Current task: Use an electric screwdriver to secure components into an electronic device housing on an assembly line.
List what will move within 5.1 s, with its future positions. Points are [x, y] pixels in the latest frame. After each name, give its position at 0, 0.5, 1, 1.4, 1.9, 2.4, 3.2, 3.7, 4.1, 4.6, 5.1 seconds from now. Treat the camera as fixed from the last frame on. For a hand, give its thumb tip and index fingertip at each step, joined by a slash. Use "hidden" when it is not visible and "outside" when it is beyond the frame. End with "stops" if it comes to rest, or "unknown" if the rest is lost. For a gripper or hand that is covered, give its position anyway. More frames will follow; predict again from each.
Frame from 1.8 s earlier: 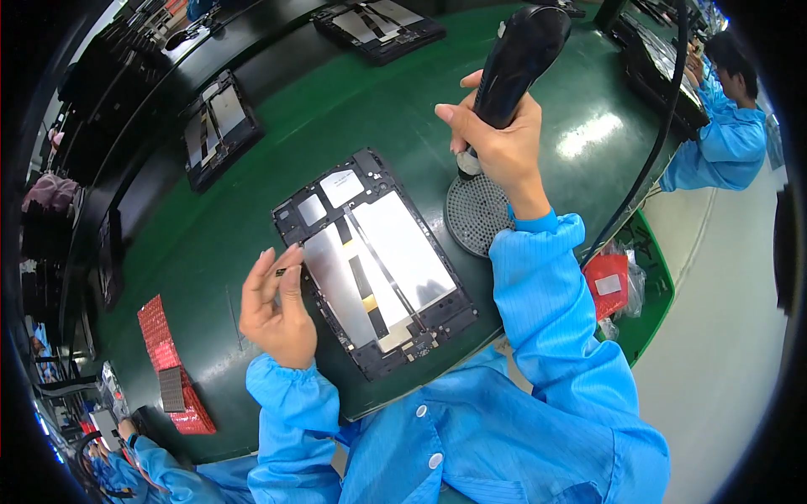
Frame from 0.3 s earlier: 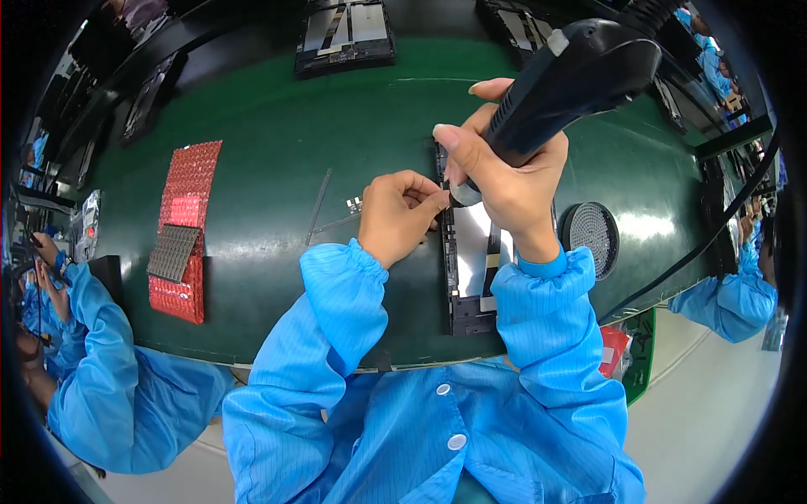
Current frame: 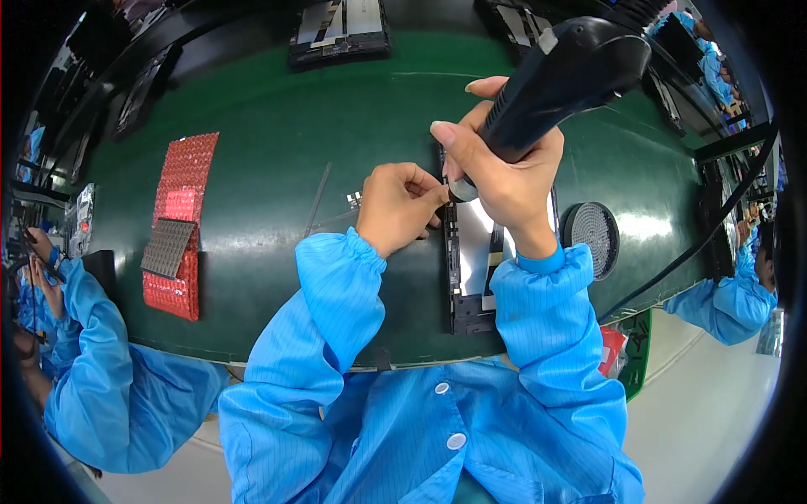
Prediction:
black electric screwdriver: [549, 91] [551, 104] [642, 131] [692, 191] [671, 173] [668, 175] [531, 65] [523, 67] [517, 73] [522, 79] [514, 103]
strip of small metal components: [354, 200] [354, 200] [372, 196] [378, 204] [366, 205] [376, 206] hidden hidden hidden hidden [358, 189]
left hand: [444, 193]/[439, 197] [438, 189]/[433, 194] [347, 205]/[341, 189] [351, 210]/[344, 203] [340, 216]/[334, 212] [334, 228]/[337, 217] [381, 182]/[380, 177] [366, 171]/[369, 166] [361, 178]/[365, 170] [350, 183]/[363, 169] [451, 301]/[449, 277]
right hand: [441, 131]/[466, 93] [431, 146]/[457, 104] [524, 140]/[561, 91] [643, 170]/[657, 162] [621, 160]/[636, 152] [621, 160]/[636, 151] [427, 108]/[452, 75] [421, 110]/[447, 80] [414, 121]/[437, 89] [413, 123]/[437, 85] [423, 130]/[444, 104]

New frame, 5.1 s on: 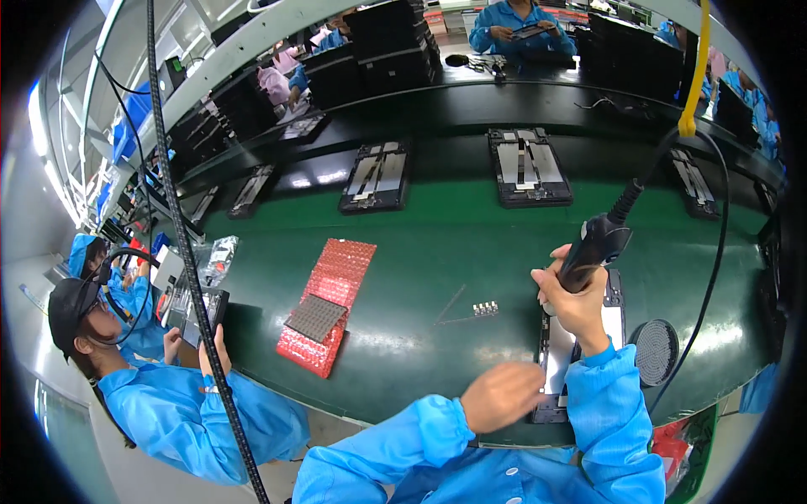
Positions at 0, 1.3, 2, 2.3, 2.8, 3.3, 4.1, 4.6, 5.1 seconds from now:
black electric screwdriver: [593, 252] [611, 302] [614, 295] [609, 288] [715, 283] [725, 295] [718, 290] [694, 282] [632, 247]
open tablet housing: [574, 346] [566, 170] [499, 168] stops
open tablet housing: [528, 166] [528, 166] [501, 145] [527, 154] [592, 287] [581, 338] stops
left hand: [540, 397]/[541, 378] [547, 214]/[554, 202] [468, 176]/[470, 160] [489, 180]/[488, 159] [524, 324]/[546, 305] [544, 423]/[566, 410] [523, 350]/[529, 342] [542, 318]/[538, 316] [551, 316]/[547, 316]
right hand: [536, 273]/[550, 255] [577, 315]/[595, 298] [579, 311]/[596, 297] [581, 306]/[596, 290] [666, 285]/[682, 269] [685, 292]/[698, 284] [678, 287]/[692, 277] [630, 289]/[651, 261] [562, 275]/[581, 251]

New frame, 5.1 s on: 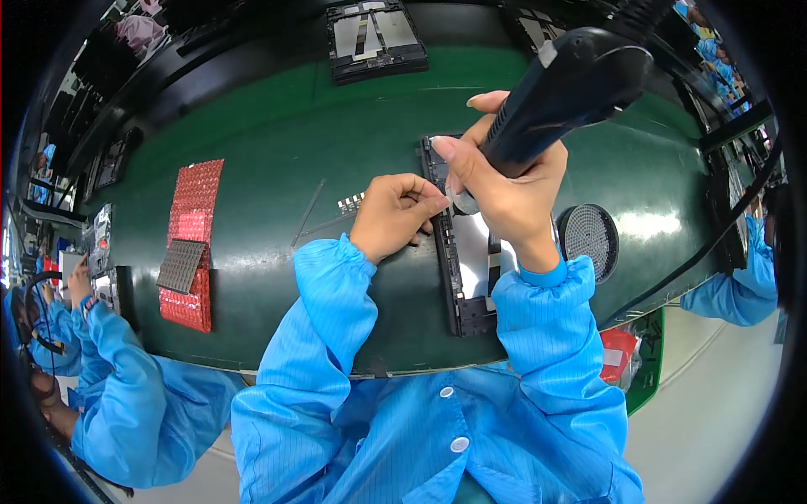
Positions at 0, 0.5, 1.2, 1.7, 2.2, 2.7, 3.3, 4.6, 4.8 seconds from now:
black electric screwdriver: [555, 103] [551, 108] [538, 101] [524, 114] [644, 152] [671, 176] [689, 185] [517, 89] [516, 92]
left hand: [445, 203]/[440, 203] [446, 204]/[438, 206] [441, 204]/[433, 207] [438, 202]/[430, 205] [435, 201]/[407, 177] [433, 205]/[401, 174] [421, 203]/[417, 184] unknown
right hand: [443, 146]/[470, 109] [449, 143]/[474, 111] [431, 145]/[456, 107] [412, 166]/[433, 127] [529, 164]/[556, 136] [616, 166]/[634, 157] [630, 165]/[649, 154] [420, 137]/[440, 102] [424, 132]/[449, 98]

